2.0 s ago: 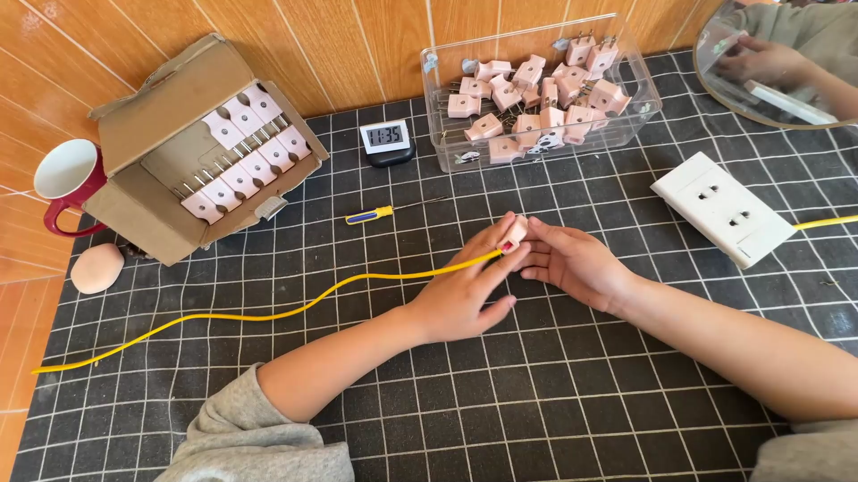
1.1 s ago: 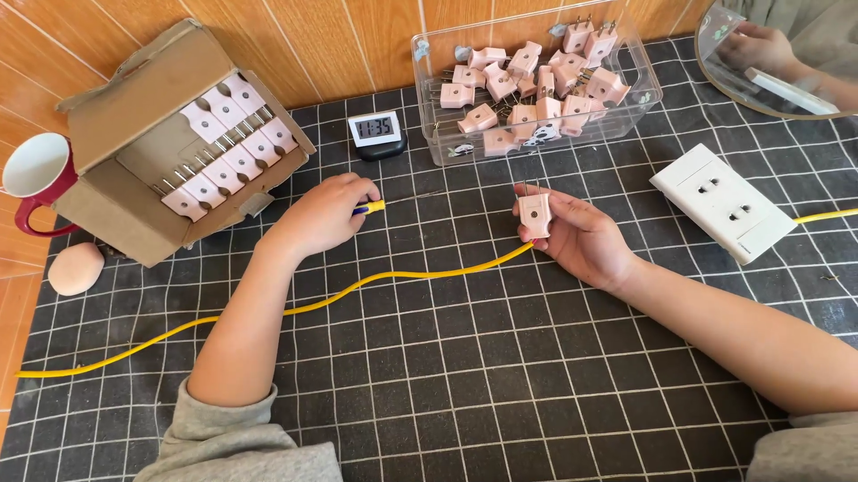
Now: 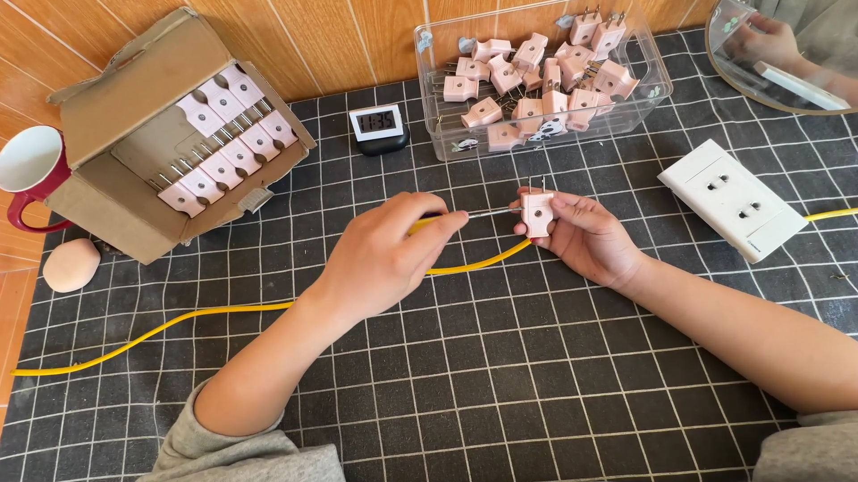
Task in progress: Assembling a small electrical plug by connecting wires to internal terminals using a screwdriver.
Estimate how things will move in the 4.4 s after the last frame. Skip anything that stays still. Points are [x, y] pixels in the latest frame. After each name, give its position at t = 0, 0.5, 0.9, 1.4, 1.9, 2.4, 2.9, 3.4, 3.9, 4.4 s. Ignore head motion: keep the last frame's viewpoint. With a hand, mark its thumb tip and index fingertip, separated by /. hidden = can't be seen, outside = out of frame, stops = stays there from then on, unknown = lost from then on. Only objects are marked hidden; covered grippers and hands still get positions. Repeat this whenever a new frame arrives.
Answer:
yellow and blue screwdriver: [456, 217] [476, 234] [477, 235] [461, 216] stops
left hand: [440, 232]/[456, 224] [460, 240]/[479, 239] [476, 248]/[487, 239] [451, 220]/[465, 207] [449, 216]/[459, 210] [442, 221]/[466, 191] [445, 212]/[455, 202] [450, 222]/[465, 190] [444, 207]/[457, 201] [456, 229]/[460, 199]
right hand: [553, 198]/[519, 189] [551, 204]/[516, 192] [544, 210]/[519, 192] [539, 214]/[523, 192] stops

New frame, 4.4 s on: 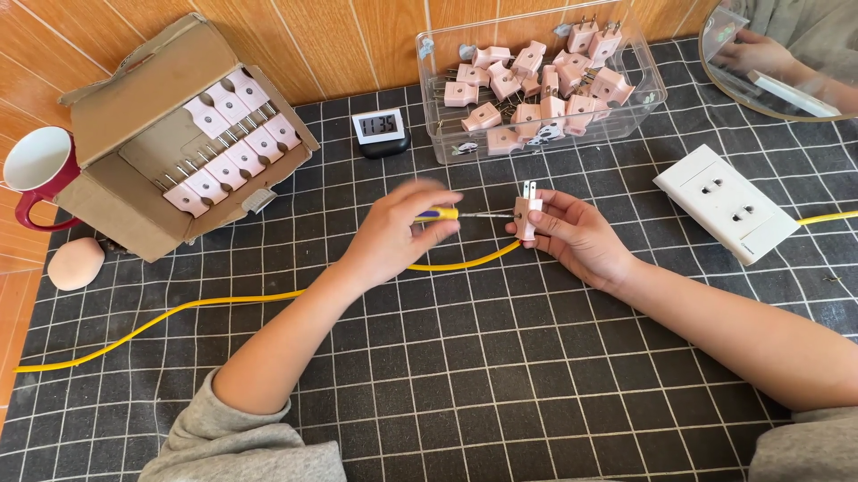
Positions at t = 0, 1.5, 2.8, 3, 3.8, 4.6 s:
yellow and blue screwdriver: [454, 214] [454, 216] [488, 303] [488, 308] [474, 276] [484, 287]
pink plug shell half (cover): [521, 217] [526, 209] [535, 231] [548, 212] [603, 181] [603, 181]
pink plug shell half (base): [531, 217] [540, 214] [553, 225] [562, 215] [600, 175] [600, 175]
metal plug prong: hidden hidden hidden hidden [542, 190] [547, 208]
left hand: [455, 229]/[459, 200] [445, 212]/[450, 209] [483, 295]/[493, 285] [488, 299]/[492, 289] [479, 269]/[482, 256] [482, 277]/[488, 265]
right hand: [530, 213]/[521, 196] [539, 202]/[519, 196] [534, 220]/[518, 200] [549, 203]/[534, 184] [505, 296]/[489, 236] [559, 195]/[542, 189]

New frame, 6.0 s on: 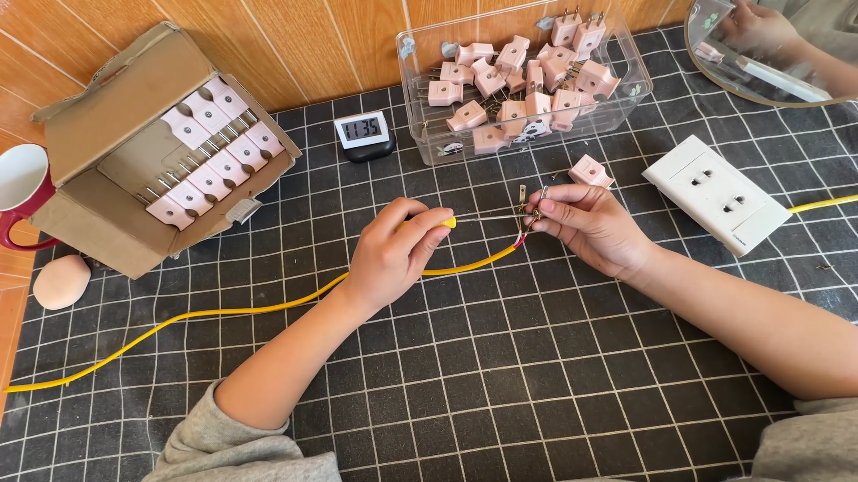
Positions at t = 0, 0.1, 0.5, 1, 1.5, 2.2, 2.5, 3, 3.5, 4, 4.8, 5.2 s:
yellow and blue screwdriver: [452, 221] [451, 221] [454, 223] [457, 221] [464, 237] [475, 275] [477, 290] [444, 215] [452, 224] [451, 232] [445, 225] [476, 271]
metal plug prong: [521, 202] [521, 203] [522, 203] [524, 199] [516, 211] [513, 196] [490, 197] stops
metal plug prong: [539, 204] [539, 204] [537, 207] [540, 206] [527, 221] [528, 206] [524, 207] [534, 207] [535, 210] [532, 209] [531, 207] [537, 203]
left hand: [443, 226]/[450, 216] [441, 227]/[449, 217] [446, 229]/[456, 216] [449, 223]/[459, 213] [453, 225]/[457, 230] [466, 279]/[472, 266] [471, 289]/[477, 275] [439, 224]/[446, 206] [440, 229]/[454, 222] [440, 228]/[446, 225] [430, 207]/[441, 206] [466, 275]/[467, 265]
right hand: [544, 202]/[533, 194] [544, 202]/[534, 195] [540, 208]/[534, 200] [540, 207]/[536, 201] [526, 219]/[523, 215] [539, 202]/[533, 198] [530, 208]/[515, 200] [538, 208]/[525, 202] [540, 213]/[530, 208] [534, 213]/[531, 208] [532, 210]/[529, 204] [541, 197]/[532, 191]

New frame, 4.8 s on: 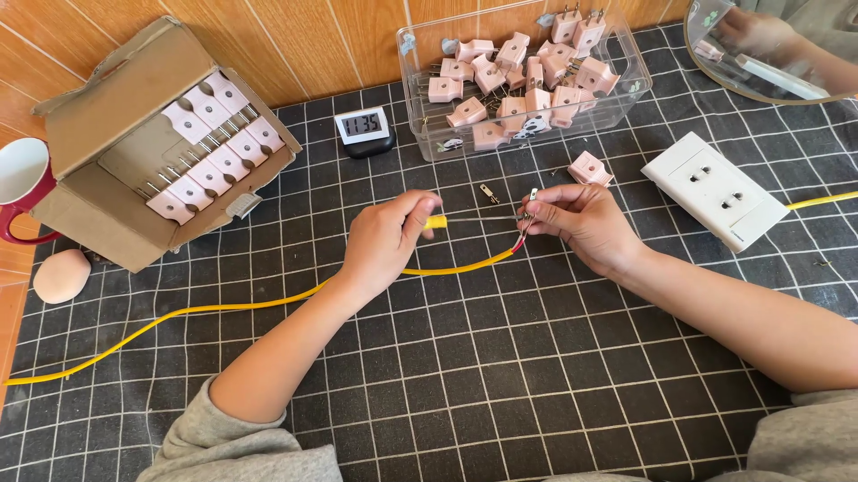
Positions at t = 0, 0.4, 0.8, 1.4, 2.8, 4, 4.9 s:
yellow and blue screwdriver: [444, 221] [474, 267] [457, 229] [493, 323] [484, 311] [470, 229] [480, 238]
yellow cable: [272, 304] [271, 302] [265, 295] [262, 271] stops
pink plug shell half (base): [586, 166] [586, 166] [586, 166] [586, 166] [513, 277] [558, 199] [548, 212]
metal plug prong: [530, 204] [535, 200] [552, 181] [508, 295] [505, 273] [544, 188] [530, 200]
left hand: [429, 203]/[440, 202] [464, 271]/[465, 261] [442, 235]/[445, 222] [488, 291]/[504, 287] [474, 273]/[494, 268] [460, 238]/[470, 220] [469, 249]/[488, 237]
right hand: [531, 207]/[528, 201] [540, 194]/[530, 188] [570, 164]/[558, 167] [505, 291]/[499, 286] [502, 292]/[505, 303] [540, 197]/[530, 195] [535, 215]/[532, 203]

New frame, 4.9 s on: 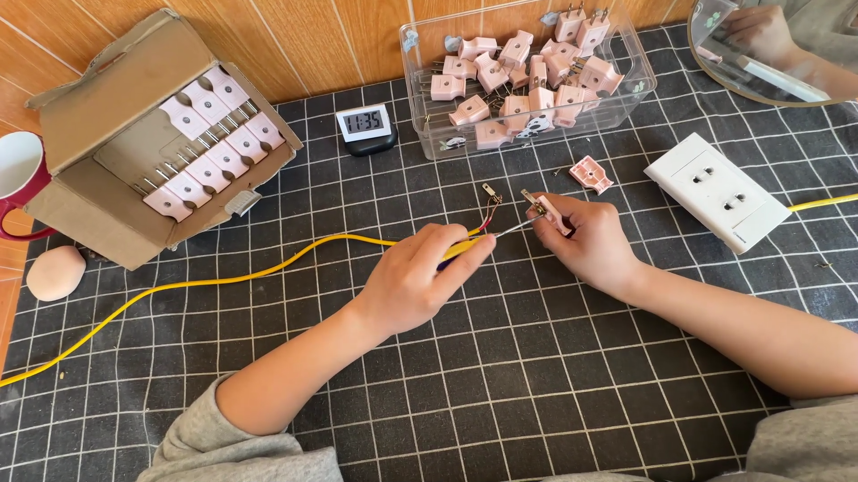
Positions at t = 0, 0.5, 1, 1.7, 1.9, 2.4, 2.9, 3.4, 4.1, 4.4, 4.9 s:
yellow and blue screwdriver: [483, 241] [476, 236] [477, 237] [480, 241] [483, 242] [484, 243] [485, 246] [481, 241] [470, 234] [465, 232] [459, 228]
yellow cable: [260, 273] [260, 273] [260, 273] [260, 273] [260, 273] [260, 273] [260, 273] [260, 273] [260, 276] [254, 258] [258, 253]
pink plug shell half (base): [551, 214] [556, 210] [556, 210] [553, 211] [548, 217] [548, 217] [543, 221] [550, 217] [551, 199] [540, 209] [531, 229]
metal plug prong: [491, 193] [491, 193] [491, 193] [491, 193] [491, 193] [491, 193] [491, 193] [491, 193] [491, 193] [491, 193] [487, 226]
metal plug prong: [532, 202] [536, 197] [536, 197] [534, 199] [530, 203] [529, 206] [526, 212] [531, 205] [550, 179] [537, 186] [521, 211]
left hand: [471, 252]/[491, 240] [466, 249]/[469, 236] [467, 249]/[470, 237] [479, 258]/[480, 227] [487, 260]/[493, 252] [480, 263]/[492, 256] [487, 266]/[499, 259] [473, 254]/[486, 247] [435, 256]/[429, 260] [415, 226]/[403, 234] [464, 239]/[463, 222]
right hand: [537, 217]/[533, 205] [543, 210]/[539, 210] [546, 211]/[539, 203] [544, 218]/[538, 204] [540, 221]/[534, 209] [536, 221]/[532, 210] [532, 226]/[529, 218] [540, 221]/[531, 216] [550, 182]/[527, 200] [541, 189]/[513, 214] [530, 209]/[509, 233]

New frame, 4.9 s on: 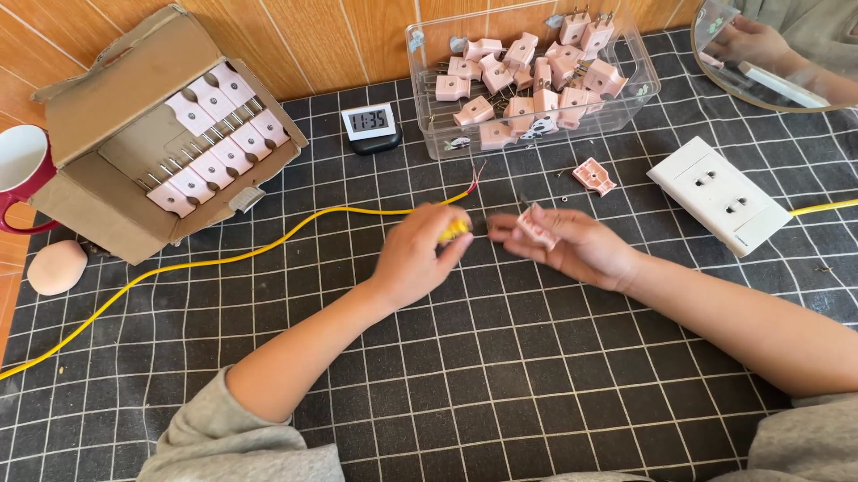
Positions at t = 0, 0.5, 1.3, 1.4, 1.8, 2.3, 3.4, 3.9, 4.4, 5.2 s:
yellow and blue screwdriver: [464, 226] [481, 259] [481, 256] [482, 268] [457, 310] [450, 280] [471, 227] [468, 214] [468, 229] [480, 236]
pink plug shell half (base): [536, 228] [535, 232] [525, 256] [523, 259] [523, 269] [522, 260] [550, 212] stops
metal plug prong: [492, 224] [487, 251] [498, 250] [498, 257] [506, 265] [508, 254] [537, 194] stops
metal plug prong: [526, 210] [524, 215] [513, 240] [510, 244] [511, 253] [517, 245] [552, 192] stops
left hand: [469, 238]/[468, 220] [471, 259]/[477, 246] [484, 255]/[493, 252] [482, 259]/[494, 259] [488, 268]/[502, 269] [480, 250]/[496, 245] [463, 235]/[461, 217] [454, 224]/[466, 211] [459, 233]/[465, 223] [471, 253]/[476, 241]
right hand: [535, 208]/[513, 232] [527, 218]/[511, 247] [516, 250]/[514, 275] [514, 247]/[512, 278] [513, 265]/[516, 294] [512, 258]/[514, 284] [544, 207]/[531, 219] [542, 210]/[531, 226] [544, 210]/[532, 224] [539, 211]/[535, 239]

